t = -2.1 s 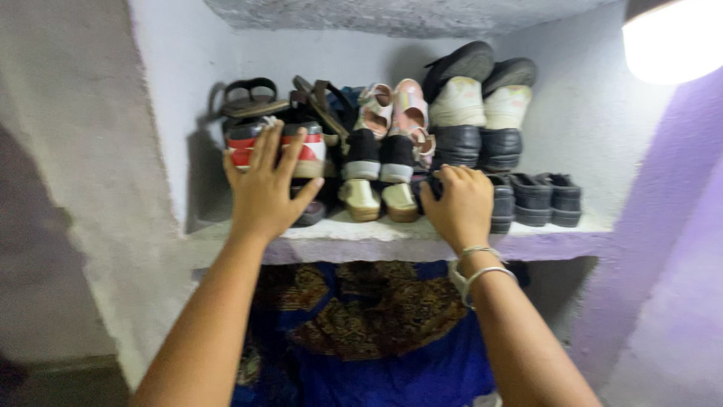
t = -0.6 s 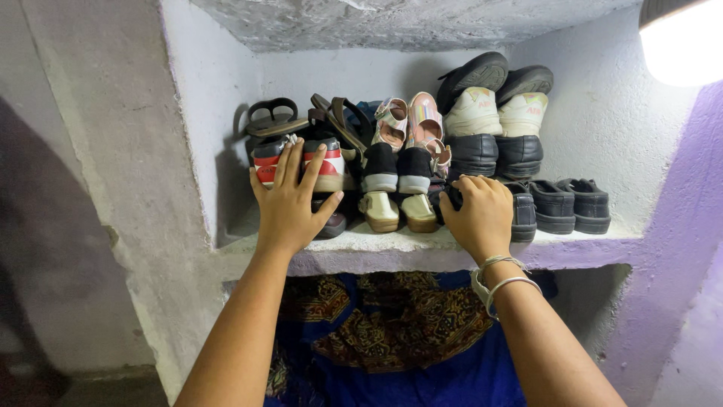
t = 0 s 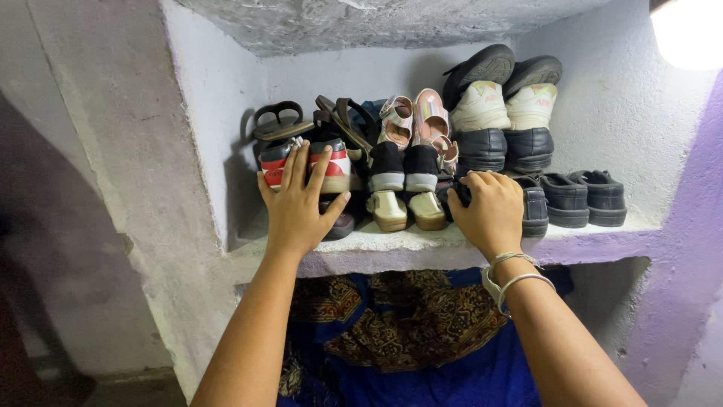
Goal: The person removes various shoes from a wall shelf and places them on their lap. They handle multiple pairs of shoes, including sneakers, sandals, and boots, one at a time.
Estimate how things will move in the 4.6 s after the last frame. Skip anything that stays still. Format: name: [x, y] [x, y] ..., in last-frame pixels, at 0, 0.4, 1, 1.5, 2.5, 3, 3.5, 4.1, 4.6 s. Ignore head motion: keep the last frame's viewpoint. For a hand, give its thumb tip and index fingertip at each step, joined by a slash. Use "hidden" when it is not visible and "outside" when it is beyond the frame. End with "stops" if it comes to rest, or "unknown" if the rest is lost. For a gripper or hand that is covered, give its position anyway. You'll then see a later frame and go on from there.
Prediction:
red, white and black sneaker: [331, 166] [331, 166] [333, 164] [357, 171] [487, 347] outside outside outside outside
left hand: [348, 196]/[328, 150] [349, 193]/[328, 148] [346, 200]/[326, 143] [369, 188]/[364, 142] [452, 334]/[393, 238] [374, 380]/[374, 371] outside outside outside
right hand: [451, 191]/[463, 181] [450, 191]/[462, 181] [449, 190]/[462, 183] [436, 204]/[443, 182] [500, 372]/[499, 296] outside outside outside outside

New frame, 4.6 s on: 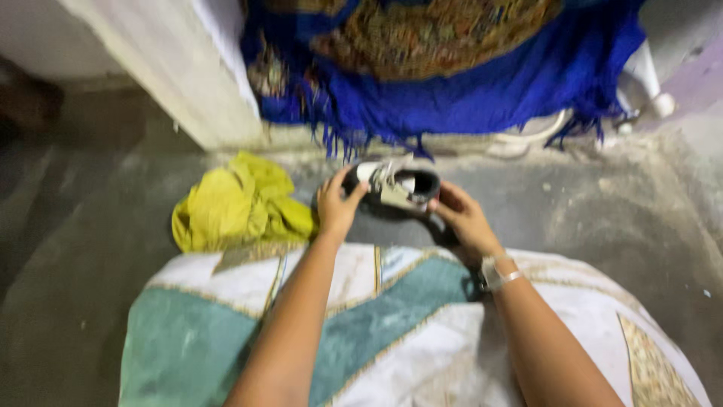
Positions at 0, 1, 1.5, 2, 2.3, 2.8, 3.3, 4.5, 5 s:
red, white and black sneaker: [393, 185] [395, 192] [394, 194] [391, 198] [387, 204] stops
left hand: [366, 187]/[350, 169] [362, 225]/[350, 194] [361, 227]/[349, 195] [358, 228]/[346, 194] [335, 180]/[319, 148] outside unknown
right hand: [432, 206]/[429, 184] [427, 226]/[433, 197] [427, 225]/[434, 198] [426, 225]/[430, 201] [442, 182]/[453, 168] outside unknown

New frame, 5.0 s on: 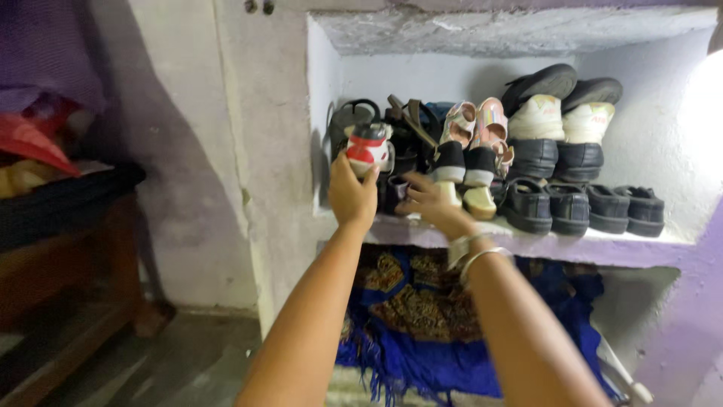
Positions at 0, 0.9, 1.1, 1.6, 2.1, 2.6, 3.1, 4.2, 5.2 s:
red, white and black sneaker: [368, 149] [483, 195] [490, 214] [476, 316] [469, 383] outside outside outside outside
left hand: [376, 166]/[344, 150] [444, 210]/[434, 195] [459, 229]/[442, 209] [448, 329]/[430, 303] [443, 397]/[433, 369] outside outside outside/[409, 397] [380, 288]/[387, 250]
right hand: [399, 212]/[402, 174] [534, 230]/[535, 208] [534, 247]/[540, 223] [513, 338]/[525, 306] outside/[513, 377] outside outside outside [493, 313]/[493, 284]

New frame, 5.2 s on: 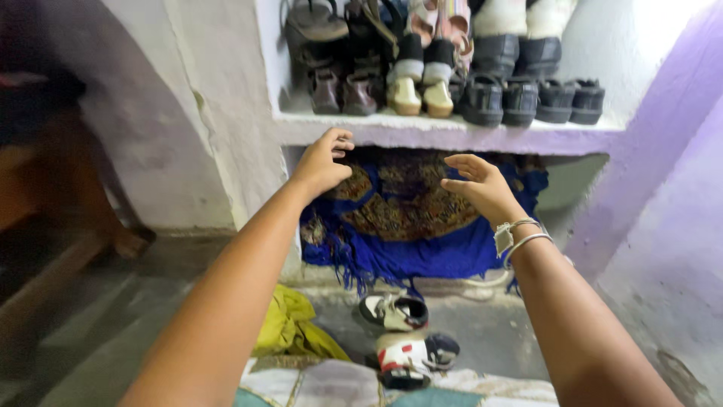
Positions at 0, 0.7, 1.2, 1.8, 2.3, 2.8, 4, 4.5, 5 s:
left hand: [344, 171]/[349, 136] [356, 112]/[361, 83] [420, 51]/[408, 15] [425, 68]/[407, 24] [425, 70]/[407, 25] [425, 71]/[407, 27] [424, 70]/[406, 25] [417, 60]/[408, 27] [414, 54]/[407, 32]
right hand: [445, 185]/[447, 161] [447, 88]/[460, 59] [427, 63]/[449, 25] [426, 68]/[450, 34] [425, 70]/[450, 36] [426, 71]/[449, 38] [426, 71]/[450, 35] [426, 71]/[451, 36] [409, 81]/[434, 38]

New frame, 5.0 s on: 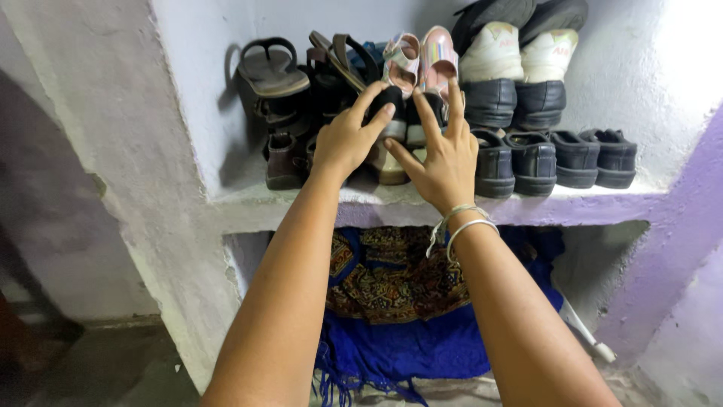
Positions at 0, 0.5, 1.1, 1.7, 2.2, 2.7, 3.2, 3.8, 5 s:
left hand: [392, 110]/[383, 83] [394, 110]/[382, 84] [390, 109]/[375, 85] [389, 107]/[367, 87] [390, 109]/[368, 89] [400, 119]/[359, 91] [398, 118]/[360, 92] [399, 121]/[374, 89] [380, 110]/[346, 72]
right hand: [387, 144]/[418, 90] [389, 142]/[408, 100] [389, 142]/[409, 101] [395, 137]/[411, 100] [400, 138]/[416, 98] [408, 138]/[420, 95] [403, 138]/[413, 96] [393, 141]/[412, 98] [391, 148]/[415, 115]

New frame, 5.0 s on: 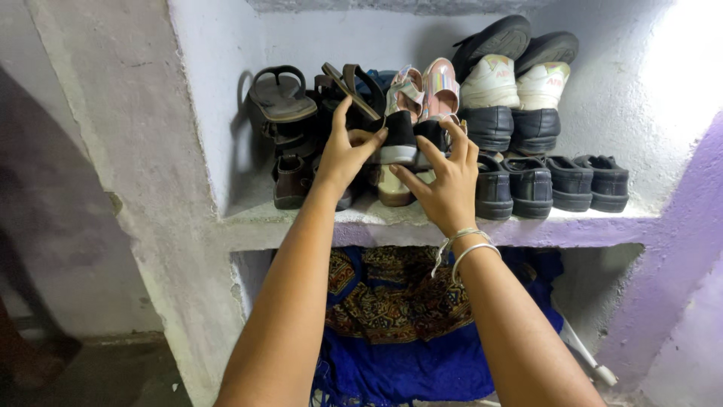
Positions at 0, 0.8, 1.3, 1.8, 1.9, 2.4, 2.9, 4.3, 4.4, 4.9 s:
black studded sandal with grey sole: [394, 138] [391, 138] [409, 138] [405, 143] [409, 145] [411, 142] [412, 137] [421, 349] [420, 354] [400, 390]
left hand: [385, 134]/[353, 99] [351, 117]/[358, 101] [376, 129]/[364, 147] [370, 118]/[360, 116] [367, 118]/[363, 118] [397, 137]/[367, 126] [399, 136]/[353, 120] [400, 392]/[361, 332] [397, 397]/[361, 335] outside/[351, 373]
right hand: [396, 170]/[419, 140] [396, 164]/[421, 136] [413, 161]/[441, 136] [410, 160]/[448, 138] [406, 160]/[445, 140] [416, 154]/[458, 135] [424, 158]/[475, 123] [450, 378]/[474, 346] [446, 383]/[468, 350] outside/[442, 371]

